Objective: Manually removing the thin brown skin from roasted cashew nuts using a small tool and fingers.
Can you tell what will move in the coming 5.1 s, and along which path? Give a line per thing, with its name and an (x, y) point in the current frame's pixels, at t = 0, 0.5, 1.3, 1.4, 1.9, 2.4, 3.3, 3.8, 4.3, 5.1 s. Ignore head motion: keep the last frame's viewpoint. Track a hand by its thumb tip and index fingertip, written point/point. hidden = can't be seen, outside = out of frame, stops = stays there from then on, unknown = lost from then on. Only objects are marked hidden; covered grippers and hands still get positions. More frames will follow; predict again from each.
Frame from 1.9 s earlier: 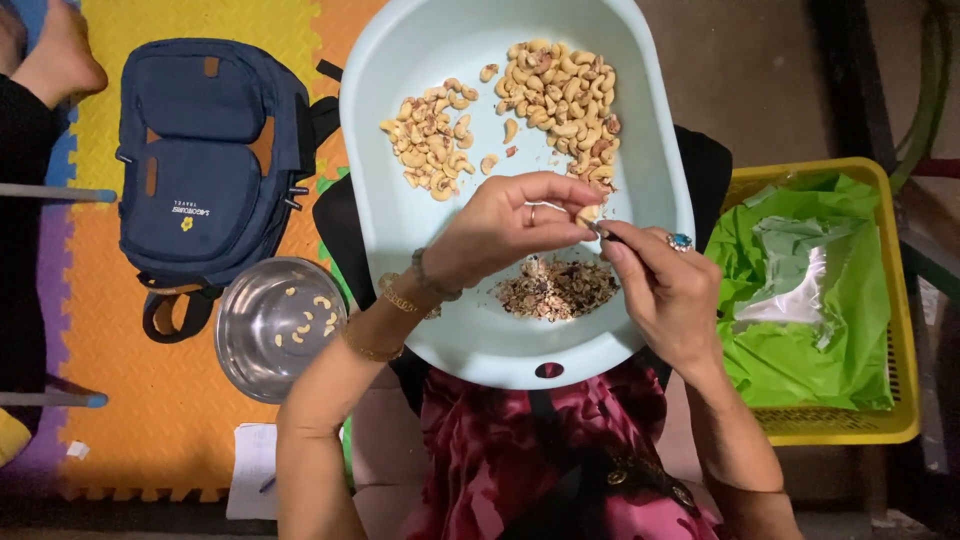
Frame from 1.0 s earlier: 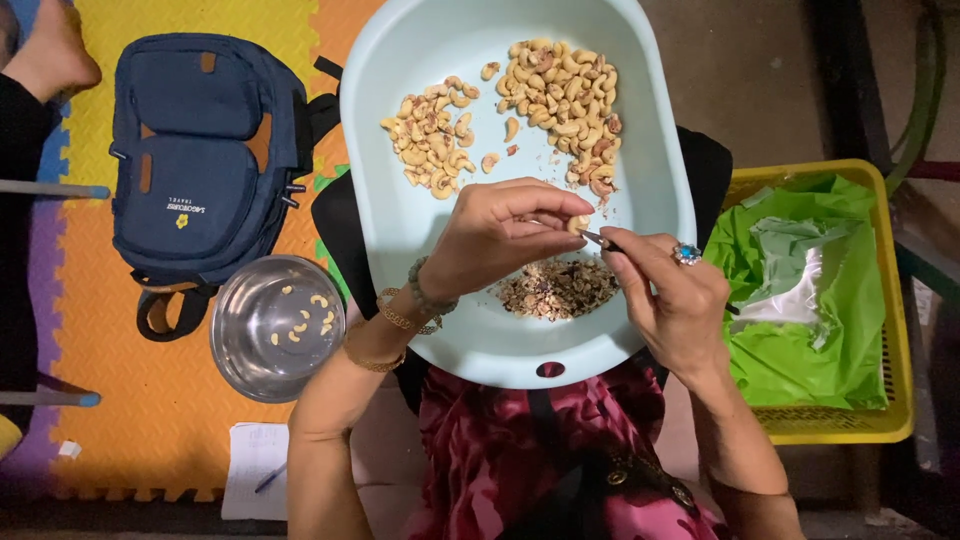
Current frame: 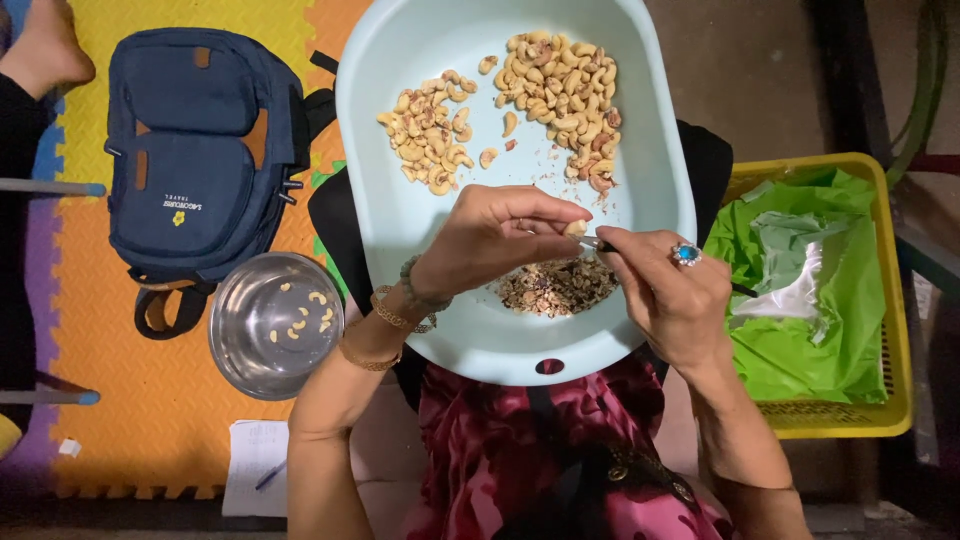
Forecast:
small black-handled knife: (602, 245) (606, 239) (613, 240) (613, 240) (611, 241) (598, 249) (606, 247) (591, 249) (589, 244) (620, 204)
left hand: (569, 252)/(581, 217) (569, 245)/(586, 213) (559, 239)/(579, 208) (559, 235)/(578, 207) (558, 240)/(571, 226) (553, 242)/(568, 237) (294, 322)/(286, 319) (475, 148)/(484, 130) (558, 105)/(564, 102) (583, 208)/(593, 199)
right hand: (612, 245)/(601, 231) (616, 240)/(610, 225) (624, 247)/(614, 223) (624, 248)/(617, 226) (620, 245)/(612, 227) (607, 245)/(597, 233) (614, 256)/(609, 245) (595, 256)/(593, 249) (602, 254)/(601, 237) (605, 215)/(611, 185)

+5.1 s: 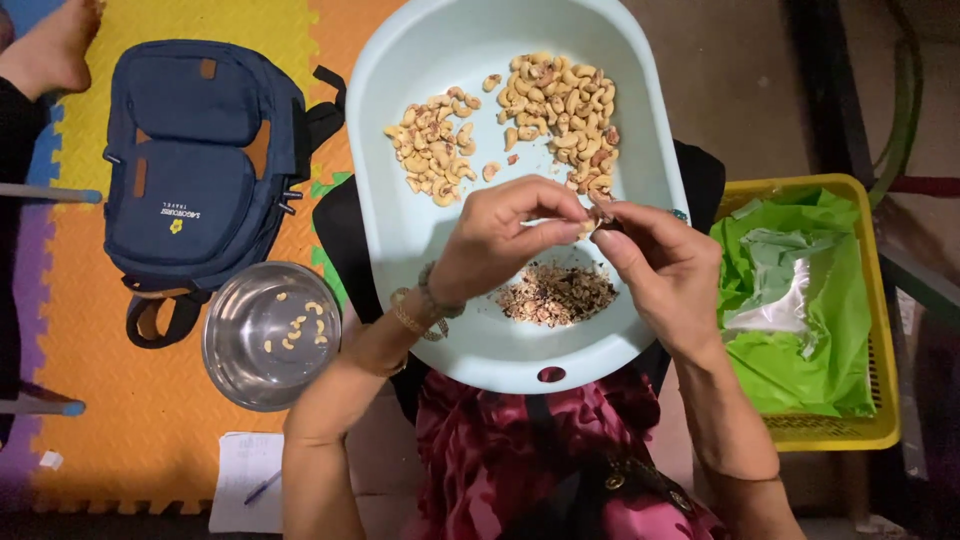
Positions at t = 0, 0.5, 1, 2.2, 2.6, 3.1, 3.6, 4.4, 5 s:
small black-handled knife: (606, 224) (622, 228) (602, 247) (601, 248) (599, 253) (594, 256) (594, 257) (614, 247) (605, 255)
cashew nut: (588, 225) (583, 224) (577, 223) (562, 225) (561, 237) (566, 240) (570, 242) stops
left hand: (572, 227)/(581, 218) (571, 242)/(584, 203) (570, 241)/(576, 200) (564, 247)/(564, 202) (568, 261)/(569, 211) (571, 265)/(577, 220) (569, 269)/(575, 227) (572, 266)/(580, 225) (573, 264)/(587, 225)
right hand: (593, 234)/(597, 206) (626, 233)/(611, 214) (608, 254)/(600, 232) (606, 255)/(594, 236) (607, 260)/(592, 243) (607, 268)/(593, 253) (605, 260)/(598, 244) (626, 252)/(623, 241) (616, 261)/(606, 251)

